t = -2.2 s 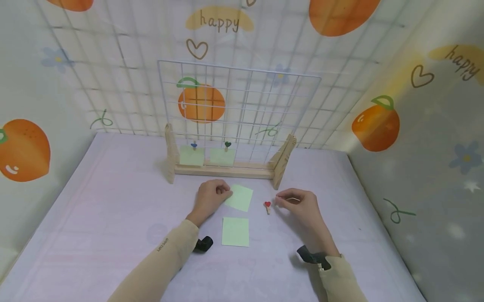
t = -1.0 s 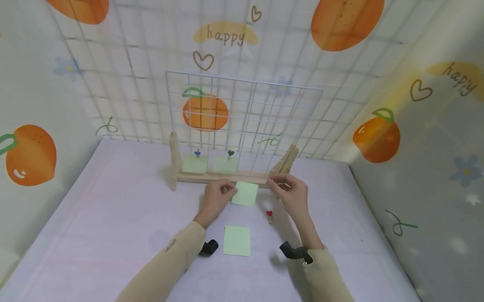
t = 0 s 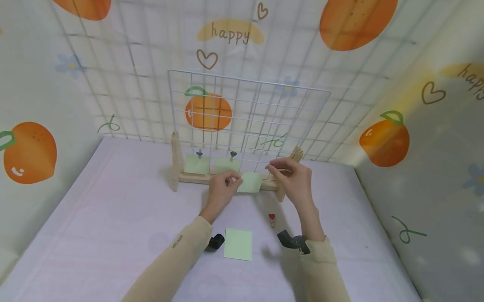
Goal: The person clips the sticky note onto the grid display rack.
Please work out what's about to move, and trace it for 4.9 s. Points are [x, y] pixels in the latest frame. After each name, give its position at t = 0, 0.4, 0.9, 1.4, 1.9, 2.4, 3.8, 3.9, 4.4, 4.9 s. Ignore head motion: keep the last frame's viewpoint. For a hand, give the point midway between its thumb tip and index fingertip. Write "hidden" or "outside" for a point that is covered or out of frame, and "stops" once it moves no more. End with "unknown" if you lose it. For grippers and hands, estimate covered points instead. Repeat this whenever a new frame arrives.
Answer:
light green sticky note: [250, 182] [255, 179] [256, 174] stops
left hand: [257, 178] [261, 175] [262, 170] [262, 168] [262, 167] [262, 167] [258, 165] [257, 166] [256, 172] [257, 178]

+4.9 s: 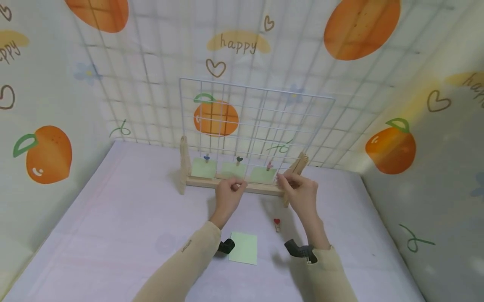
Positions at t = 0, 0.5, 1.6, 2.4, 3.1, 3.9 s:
left hand: [262, 183] [262, 191] [257, 219] [253, 238] stops
right hand: [293, 177] [296, 192] [289, 213] [288, 217] stops

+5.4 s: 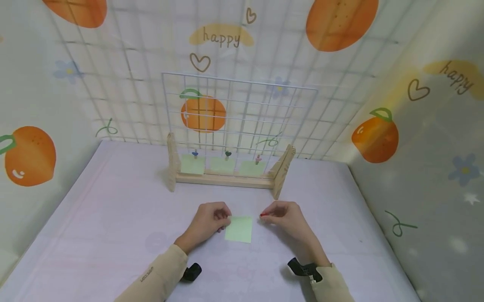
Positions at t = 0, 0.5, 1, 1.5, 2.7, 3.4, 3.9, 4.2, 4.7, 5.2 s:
light green sticky note: [239, 229] [238, 220] [239, 204] [241, 188] [247, 164] [249, 152] [249, 148] stops
red heart clothespin: [262, 218] [262, 204] [264, 188] [264, 178] [267, 154] [265, 138] [262, 134] [259, 134] stops
left hand: [246, 217] [245, 207] [247, 192] [249, 178] [253, 153] [254, 143] [254, 138] stops
right hand: [277, 214] [278, 199] [281, 185] [281, 175] [285, 152] [283, 137] [280, 132] [277, 132] stops

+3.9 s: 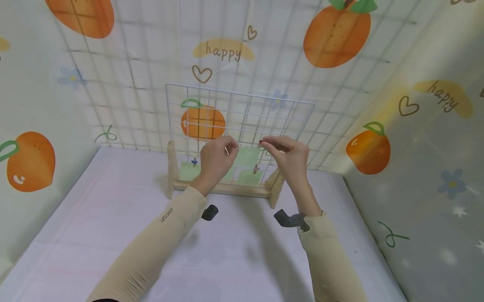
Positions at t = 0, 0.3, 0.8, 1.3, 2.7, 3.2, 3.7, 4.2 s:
left hand: [252, 147] [253, 146] [253, 146] [253, 146] [249, 145] [240, 157] [239, 167] [238, 176]
right hand: [278, 142] [275, 141] [273, 140] [272, 142] [277, 143] [278, 157] [276, 171] [272, 186]

